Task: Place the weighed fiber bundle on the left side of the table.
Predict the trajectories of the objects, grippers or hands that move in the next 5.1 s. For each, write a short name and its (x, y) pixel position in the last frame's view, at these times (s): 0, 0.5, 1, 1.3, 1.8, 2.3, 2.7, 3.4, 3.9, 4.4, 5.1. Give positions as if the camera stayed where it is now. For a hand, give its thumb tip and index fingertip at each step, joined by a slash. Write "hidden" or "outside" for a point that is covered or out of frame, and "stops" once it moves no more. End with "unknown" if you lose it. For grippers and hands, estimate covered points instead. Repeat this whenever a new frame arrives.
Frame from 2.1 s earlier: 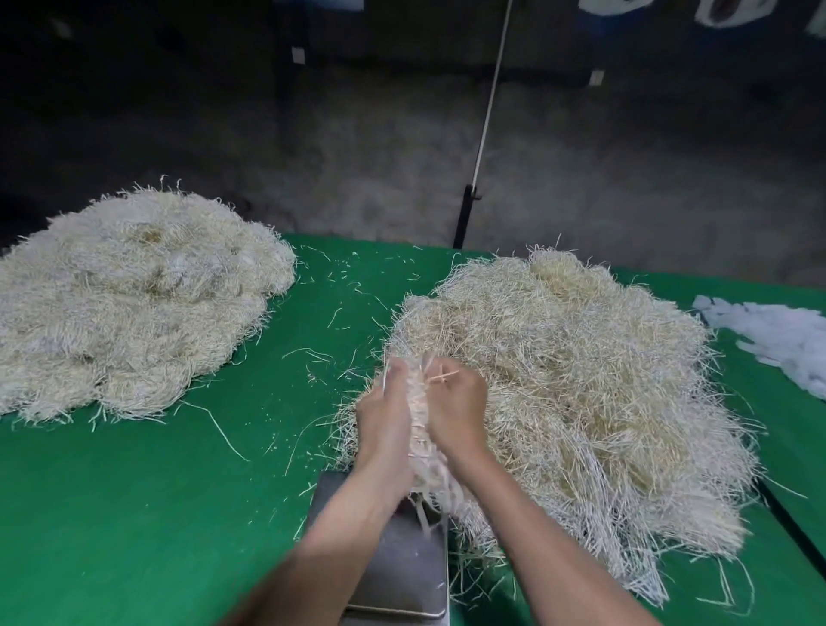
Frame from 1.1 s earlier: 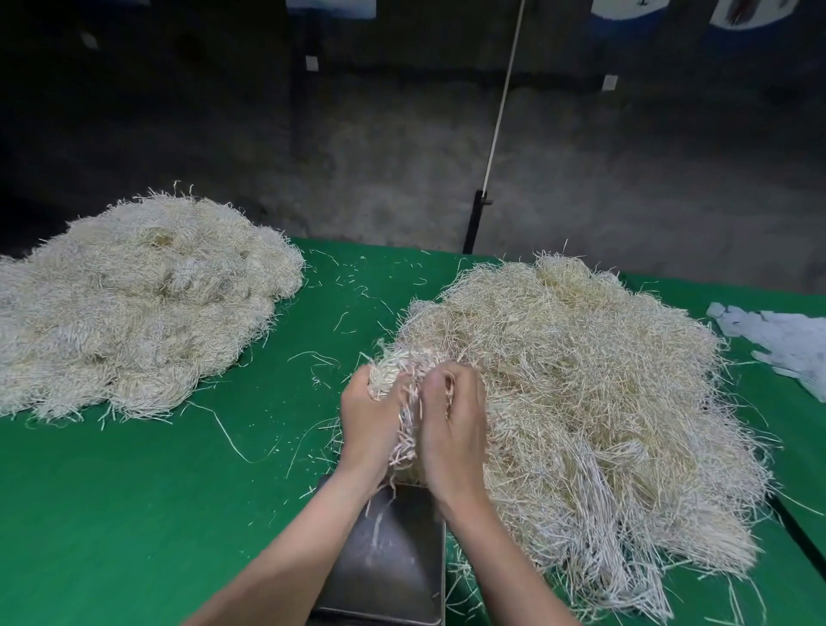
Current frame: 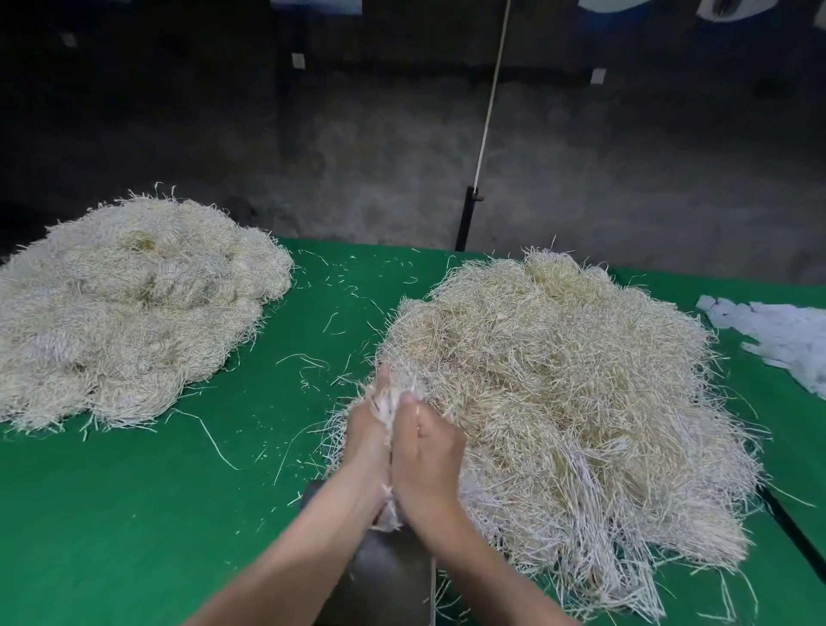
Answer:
pale fiber bundle: (391, 439) (424, 427) (393, 424) (407, 459) (420, 425) (408, 434) (421, 432) (390, 426) (418, 436) (410, 452) (423, 431)
left hand: (397, 373)/(413, 406) (409, 405)/(404, 392) (390, 412)/(399, 415) (397, 407)/(411, 426) (426, 415)/(385, 401) (395, 394)/(411, 395) (440, 393)/(371, 367) (340, 363)/(337, 374) (387, 372)/(421, 398) (399, 403)/(407, 413) (391, 389)/(407, 409)
right hand: (402, 399)/(388, 446) (458, 385)/(456, 379) (393, 410)/(392, 443) (420, 393)/(430, 396) (451, 385)/(439, 396) (363, 414)/(414, 339) (451, 374)/(451, 381) (468, 427)/(467, 414) (435, 385)/(419, 397) (424, 393)/(413, 402) (441, 416)/(414, 412)

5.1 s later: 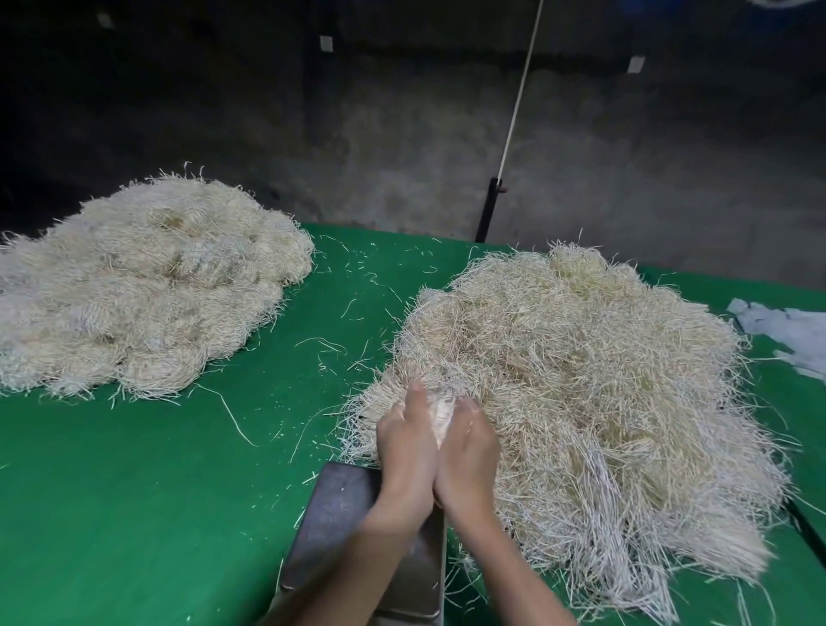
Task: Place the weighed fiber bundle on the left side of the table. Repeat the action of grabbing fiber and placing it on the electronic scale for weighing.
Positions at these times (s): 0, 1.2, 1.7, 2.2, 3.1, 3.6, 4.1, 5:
pale fiber bundle: (440, 419) (403, 468) (187, 438) hidden hidden (89, 384) hidden hidden
left hand: (411, 376)/(425, 397) (396, 407)/(405, 427) (191, 454)/(169, 427) unknown
right hand: (460, 405)/(433, 400) (419, 409)/(412, 412) (212, 394)/(216, 387) unknown

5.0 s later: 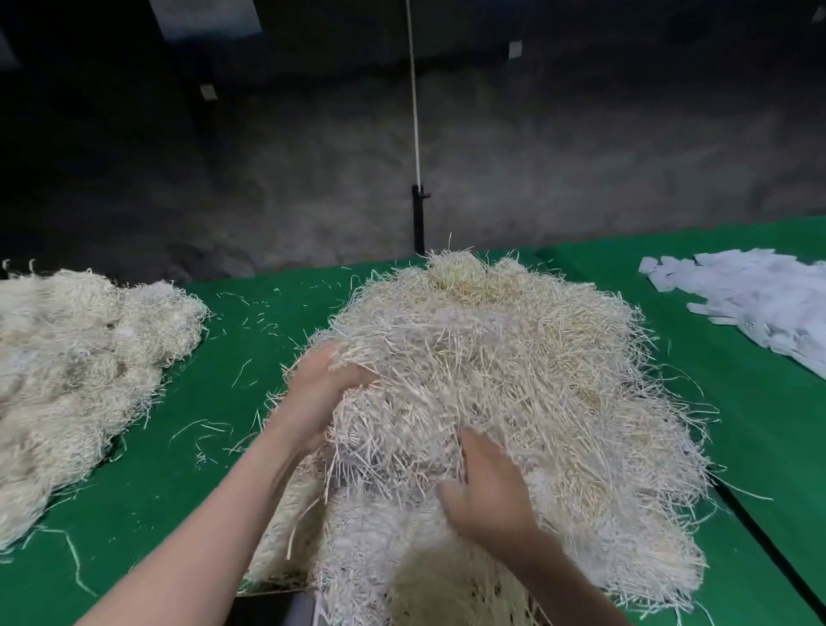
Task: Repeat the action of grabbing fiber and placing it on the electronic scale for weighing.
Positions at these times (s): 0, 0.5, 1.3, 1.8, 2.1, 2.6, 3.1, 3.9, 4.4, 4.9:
pale fiber bundle: (394, 407) (369, 388) (336, 357) (269, 337) (252, 320) (387, 409) (358, 361) (272, 347) (356, 406) (370, 377)
left hand: (378, 380)/(359, 337) (343, 373)/(332, 306) (334, 365)/(353, 298) (268, 327)/(254, 259) (260, 281)/(259, 249) (375, 400)/(374, 408) (333, 314)/(322, 311) (245, 292)/(235, 287) (380, 429)/(372, 378) (364, 332)/(376, 325)
right hand: (447, 474)/(451, 424) (445, 415)/(455, 372) (372, 384)/(381, 305) (415, 459)/(423, 372) (359, 443)/(356, 433) (414, 412)/(408, 375) (480, 434)/(481, 392) (424, 452)/(423, 341) (400, 403)/(385, 393) (413, 375)/(412, 340)

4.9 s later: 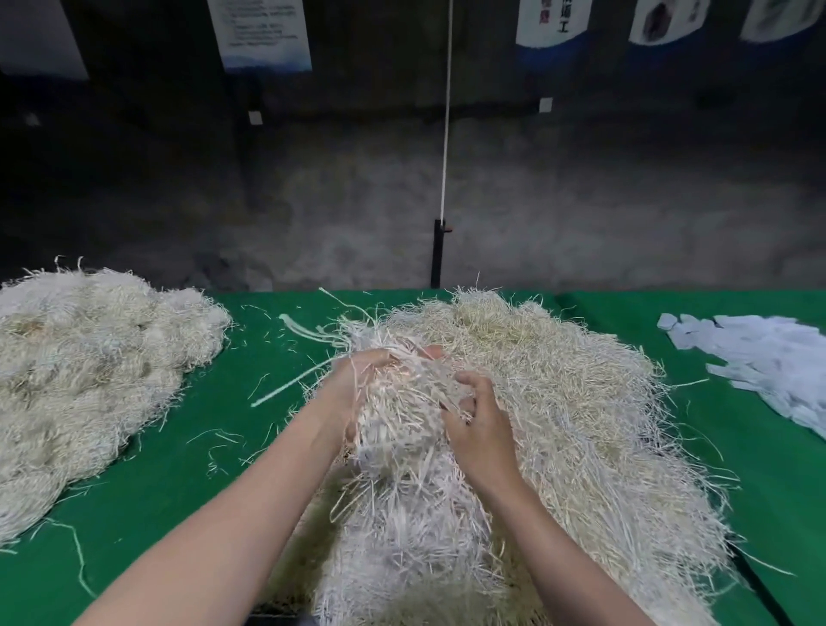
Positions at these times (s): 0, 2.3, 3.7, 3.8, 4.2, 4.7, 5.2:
pale fiber bundle: (400, 407) (338, 375) outside outside (68, 574) outside outside
left hand: (400, 362)/(410, 357) (319, 311)/(327, 320) (115, 510)/(119, 557) (71, 490)/(76, 538) (79, 477)/(141, 466) outside/(183, 573) outside/(143, 588)
right hand: (439, 408)/(443, 374) (413, 294)/(432, 247) outside/(138, 494) outside/(137, 496) (80, 510)/(161, 463) outside/(240, 576) outside/(264, 599)

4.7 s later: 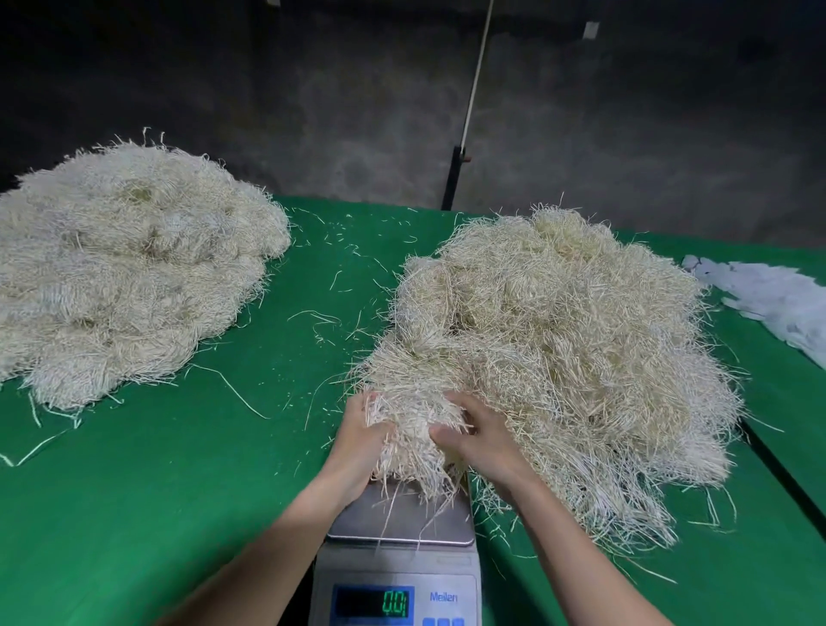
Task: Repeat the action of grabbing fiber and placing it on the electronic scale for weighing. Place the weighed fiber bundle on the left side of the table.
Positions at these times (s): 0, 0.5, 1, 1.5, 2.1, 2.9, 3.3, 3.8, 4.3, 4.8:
pale fiber bundle: (413, 432) (406, 467) (405, 473) (405, 472) (405, 472) (405, 470) (400, 409) (433, 360) (473, 352) (451, 355)
left hand: (393, 425)/(382, 386) (363, 428)/(354, 394) (357, 444)/(376, 425) (342, 409)/(358, 399) (347, 407)/(364, 401) (395, 452)/(350, 396) (368, 351)/(413, 369) (413, 303)/(440, 323) (460, 327)/(468, 316) (444, 327)/(460, 344)
right hand: (423, 428)/(436, 387) (438, 448)/(444, 407) (441, 457)/(443, 410) (469, 428)/(464, 392) (474, 426)/(468, 397) (399, 498)/(441, 380) (401, 424)/(409, 364) (426, 322)/(432, 289) (484, 299)/(463, 317) (432, 334)/(462, 323)

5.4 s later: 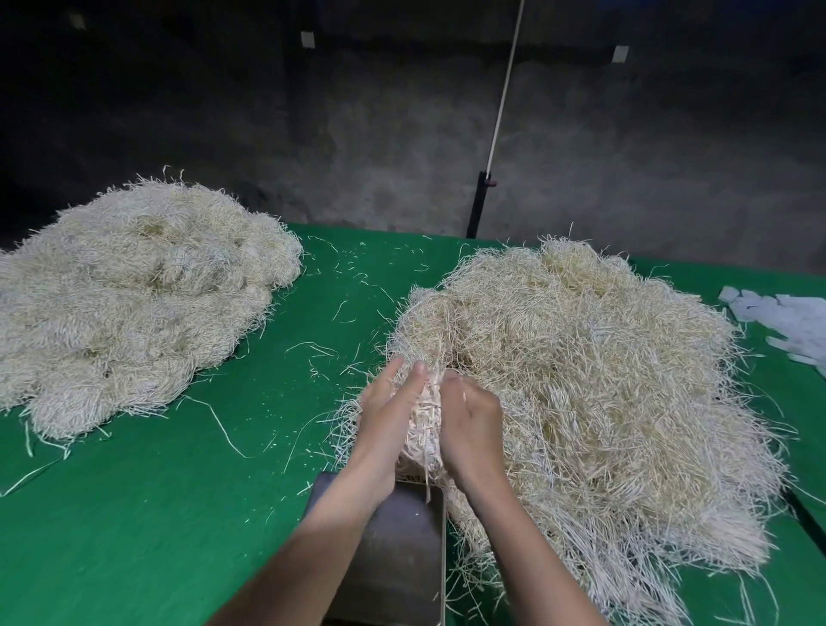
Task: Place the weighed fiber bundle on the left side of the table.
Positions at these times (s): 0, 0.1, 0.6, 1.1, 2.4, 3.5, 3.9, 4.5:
pale fiber bundle: (425, 423) (433, 433) (427, 430) (413, 421) (432, 455) (434, 445) (419, 442) (404, 470)
left hand: (428, 356)/(413, 345) (439, 361)/(461, 362) (420, 396)/(445, 398) (407, 361)/(440, 375) (434, 379)/(430, 415) (424, 376)/(436, 400) (394, 349)/(389, 357) (409, 425)/(419, 433)
right hand: (444, 370)/(440, 414) (432, 379)/(426, 409) (412, 356)/(409, 333) (421, 369)/(396, 377) (461, 358)/(444, 330) (449, 366)/(440, 400) (447, 381)/(441, 384) (419, 440)/(399, 461)

